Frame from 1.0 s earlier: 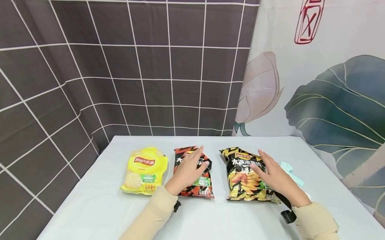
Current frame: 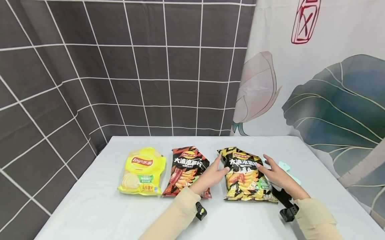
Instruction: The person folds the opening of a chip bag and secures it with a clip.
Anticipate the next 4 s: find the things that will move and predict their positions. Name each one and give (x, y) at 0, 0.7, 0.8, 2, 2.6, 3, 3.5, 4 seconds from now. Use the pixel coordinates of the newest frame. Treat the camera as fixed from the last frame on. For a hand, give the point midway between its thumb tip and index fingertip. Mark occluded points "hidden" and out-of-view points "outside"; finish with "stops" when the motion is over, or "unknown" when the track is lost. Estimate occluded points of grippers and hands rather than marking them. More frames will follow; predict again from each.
black and yellow chip bag: (245, 175) (245, 175) (245, 175) (245, 174) (237, 173) (227, 176) (218, 182) (213, 187)
left hand: (227, 161) (231, 166) (231, 166) (233, 167) (224, 166) (214, 169) (205, 177) (201, 186)

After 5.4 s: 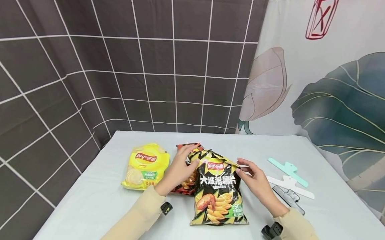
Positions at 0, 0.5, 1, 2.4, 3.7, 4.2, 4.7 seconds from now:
black and yellow chip bag: (218, 189) (217, 189) (218, 193) (212, 198) stops
left hand: (201, 153) (217, 152) (221, 157) (217, 160) (215, 164) stops
right hand: (239, 164) (239, 165) (238, 167) (235, 173) (234, 178) (241, 172) (266, 158)

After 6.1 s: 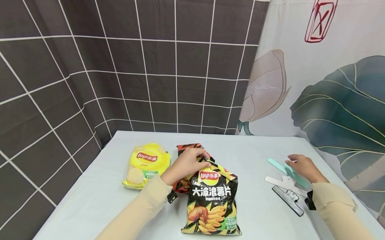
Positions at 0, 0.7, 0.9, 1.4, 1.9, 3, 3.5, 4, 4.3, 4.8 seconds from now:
mint green bag clip: (288, 172) (288, 172) (288, 171) (288, 171) (288, 172) (282, 164) (271, 163) (259, 161) (252, 160) (241, 161)
right hand: (292, 161) (291, 165) (291, 166) (292, 167) (293, 165) (287, 156) (275, 154) (262, 152) (255, 152) (244, 152)

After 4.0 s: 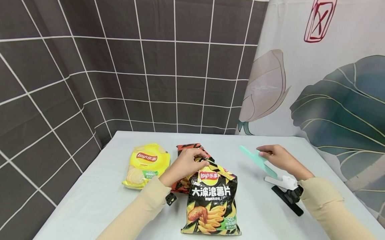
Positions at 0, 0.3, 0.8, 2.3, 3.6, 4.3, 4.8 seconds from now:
mint green bag clip: (259, 161) (252, 160) (240, 161) (228, 169) (223, 174) stops
right hand: (261, 152) (254, 152) (244, 152) (231, 159) (226, 163) stops

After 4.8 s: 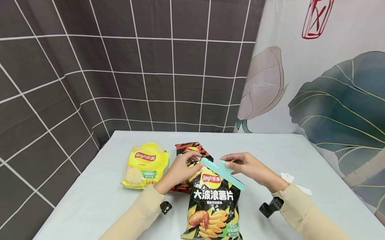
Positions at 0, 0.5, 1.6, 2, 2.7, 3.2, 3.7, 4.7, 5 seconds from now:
black and yellow chip bag: (214, 203) (213, 202) (214, 203) (216, 204) (226, 198) (232, 188) (238, 176) (242, 167) (243, 168)
mint green bag clip: (223, 173) (223, 173) (224, 174) (227, 175) (236, 170) (242, 157) (245, 147) (246, 142) (246, 143)
left hand: (206, 161) (199, 165) (199, 166) (201, 166) (204, 162) (213, 158) (219, 153) (226, 152) (226, 154)
right hand: (226, 162) (227, 163) (231, 186) (234, 186) (244, 181) (251, 168) (254, 156) (255, 148) (254, 150)

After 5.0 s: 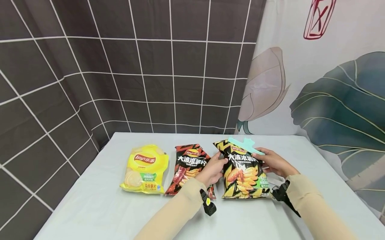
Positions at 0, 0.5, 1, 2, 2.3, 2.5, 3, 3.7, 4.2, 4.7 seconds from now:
left hand: (227, 156) (230, 159) (231, 161) (227, 159) (218, 154) (210, 151) (189, 148) (178, 151) (180, 155) (183, 154)
right hand: (255, 152) (257, 155) (260, 157) (261, 148) (263, 140) (258, 138) (237, 143) (221, 153) (214, 162) (212, 167)

